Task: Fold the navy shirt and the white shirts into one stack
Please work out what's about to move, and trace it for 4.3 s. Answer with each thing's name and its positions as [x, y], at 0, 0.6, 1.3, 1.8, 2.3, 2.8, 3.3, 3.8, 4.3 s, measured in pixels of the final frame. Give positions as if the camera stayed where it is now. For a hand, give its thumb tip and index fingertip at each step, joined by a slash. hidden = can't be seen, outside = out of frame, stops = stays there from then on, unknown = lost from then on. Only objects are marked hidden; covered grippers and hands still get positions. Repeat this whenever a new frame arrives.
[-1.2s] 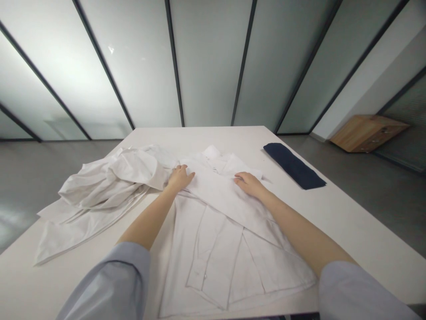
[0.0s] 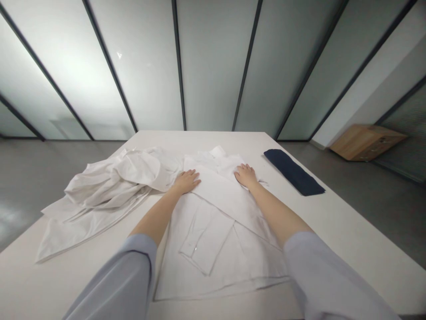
white shirt: [218, 212] [217, 204] [214, 204] [215, 204] [216, 212] [218, 214] [219, 220] [216, 218] [218, 207]
left hand: [198, 181]/[198, 175] [194, 183]/[192, 177] [181, 183]/[184, 175] [181, 182]/[182, 175] [179, 183]/[182, 184] [196, 184]/[196, 180] [184, 168]/[183, 163] [187, 155]/[187, 155] [199, 179]/[196, 171]
right hand: [235, 173]/[236, 169] [235, 182]/[236, 176] [236, 185]/[236, 179] [237, 185]/[236, 179] [243, 187]/[242, 185] [237, 183]/[237, 175] [246, 166]/[243, 163] [245, 161]/[245, 161] [235, 179]/[236, 174]

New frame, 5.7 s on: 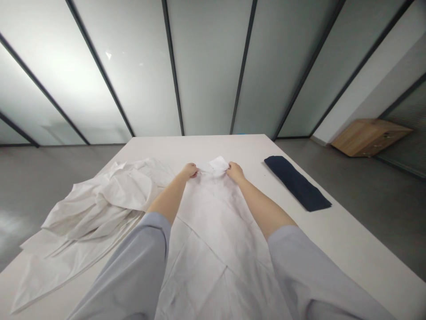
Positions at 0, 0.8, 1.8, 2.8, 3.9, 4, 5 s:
white shirt: [214, 236] [214, 235] [217, 231] [217, 209] [214, 196] [214, 196] [214, 186]
right hand: [228, 170]/[226, 169] [218, 181]/[220, 174] [235, 203]/[235, 197] [237, 208]/[240, 204] [238, 204]/[239, 206] [237, 205]/[239, 206] [230, 217]/[228, 203]

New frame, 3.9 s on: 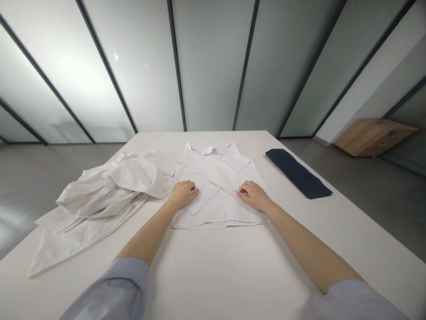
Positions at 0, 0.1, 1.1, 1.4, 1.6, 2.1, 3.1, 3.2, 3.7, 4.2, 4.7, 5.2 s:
white shirt: [216, 185] [216, 185] [216, 175] [216, 173] [216, 172] [216, 170] [230, 192] [226, 190] [219, 192] stops
left hand: [197, 191]/[194, 192] [197, 191]/[194, 192] [210, 215]/[210, 189] [205, 204]/[208, 195] [200, 200]/[208, 189] [180, 188]/[185, 184] [176, 173]/[179, 175] [177, 163]/[179, 161] [205, 190]/[198, 179] [204, 195]/[201, 184] [209, 197]/[209, 185] [210, 196]/[203, 193]
right hand: [239, 193]/[240, 194] [239, 193]/[240, 195] [231, 205]/[230, 192] [229, 213]/[228, 193] [233, 202]/[229, 192] [255, 189]/[246, 184] [277, 170]/[270, 166] [264, 163]/[262, 162] [233, 193]/[236, 183] [236, 187]/[238, 177] [217, 192]/[221, 181] [223, 187]/[228, 172]

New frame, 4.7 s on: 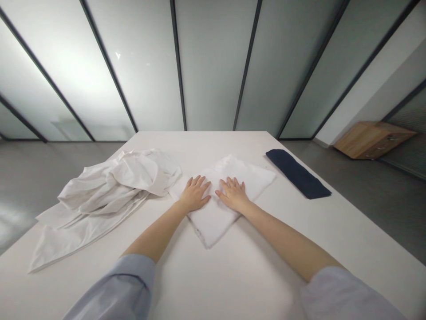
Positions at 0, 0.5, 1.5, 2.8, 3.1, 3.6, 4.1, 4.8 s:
white shirt: [220, 191] [219, 190] [217, 196] [214, 198] [213, 198] [213, 199] [214, 198] [214, 166]
left hand: [210, 195]/[209, 184] [211, 195]/[204, 192] [199, 189]/[195, 183] [191, 178]/[186, 169] [190, 176]/[185, 172] [197, 181]/[197, 174] [196, 185]/[198, 182] [192, 147]/[191, 145]
right hand: [217, 191]/[221, 180] [224, 186]/[228, 172] [237, 182]/[238, 180] [238, 184]/[235, 176] [237, 184]/[235, 177] [238, 184]/[232, 178] [237, 184]/[233, 179] [243, 144]/[242, 144]

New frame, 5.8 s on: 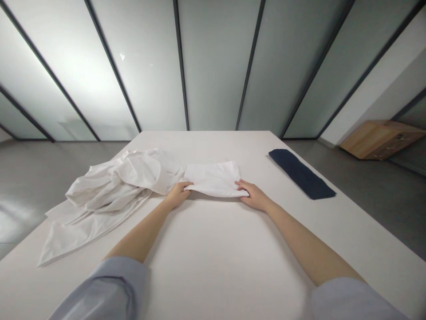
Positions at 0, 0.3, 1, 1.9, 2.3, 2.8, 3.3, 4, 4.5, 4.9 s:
white shirt: [213, 180] [214, 182] [214, 182] [218, 187] [219, 190] [214, 188] [223, 187] [292, 165] [301, 165] [307, 170]
left hand: [190, 191]/[195, 188] [193, 193]/[196, 188] [189, 179]/[190, 178] [204, 193]/[204, 182] [199, 188]/[198, 178] [189, 181]/[187, 173] [188, 181]/[187, 173] [190, 182]/[188, 174] [190, 182]/[188, 174] [194, 187]/[193, 183]
right hand: [240, 197]/[234, 190] [239, 195]/[233, 192] [242, 183]/[239, 185] [242, 190]/[235, 183] [238, 189]/[240, 189] [224, 188]/[223, 182] [231, 187]/[232, 186] [289, 159]/[301, 163] [301, 170]/[309, 169] [273, 168]/[275, 160]

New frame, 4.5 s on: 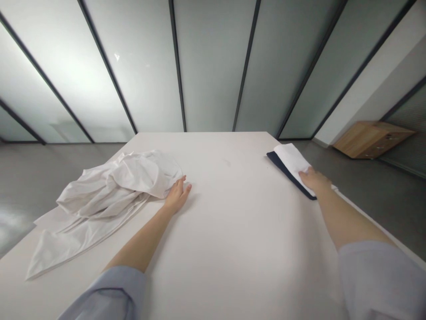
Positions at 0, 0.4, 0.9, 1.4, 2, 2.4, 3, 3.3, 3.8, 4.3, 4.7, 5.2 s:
white shirt: [129, 175] [129, 175] [129, 175] [129, 175] [135, 172] [160, 150] [212, 172] [218, 180] [225, 177] [231, 177] [226, 188] [224, 191]
left hand: [189, 185]/[186, 176] [193, 189]/[192, 185] [193, 193]/[193, 188] [189, 193]/[192, 186] [152, 174]/[152, 174] [188, 149]/[189, 146] [216, 192]/[208, 176] [212, 199]/[217, 199] [210, 190]/[211, 183] [219, 194]/[208, 182] [208, 185]/[204, 181] [195, 177]/[198, 184]
right hand: [299, 170]/[306, 169] [272, 169]/[274, 160] [234, 191]/[232, 184] [234, 191]/[233, 184] [233, 191]/[232, 184] [236, 185]/[234, 179] [236, 186]/[234, 177] [242, 180]/[242, 179] [237, 185]/[242, 179] [241, 184]/[249, 191] [219, 217]/[216, 205] [236, 191]/[235, 183]

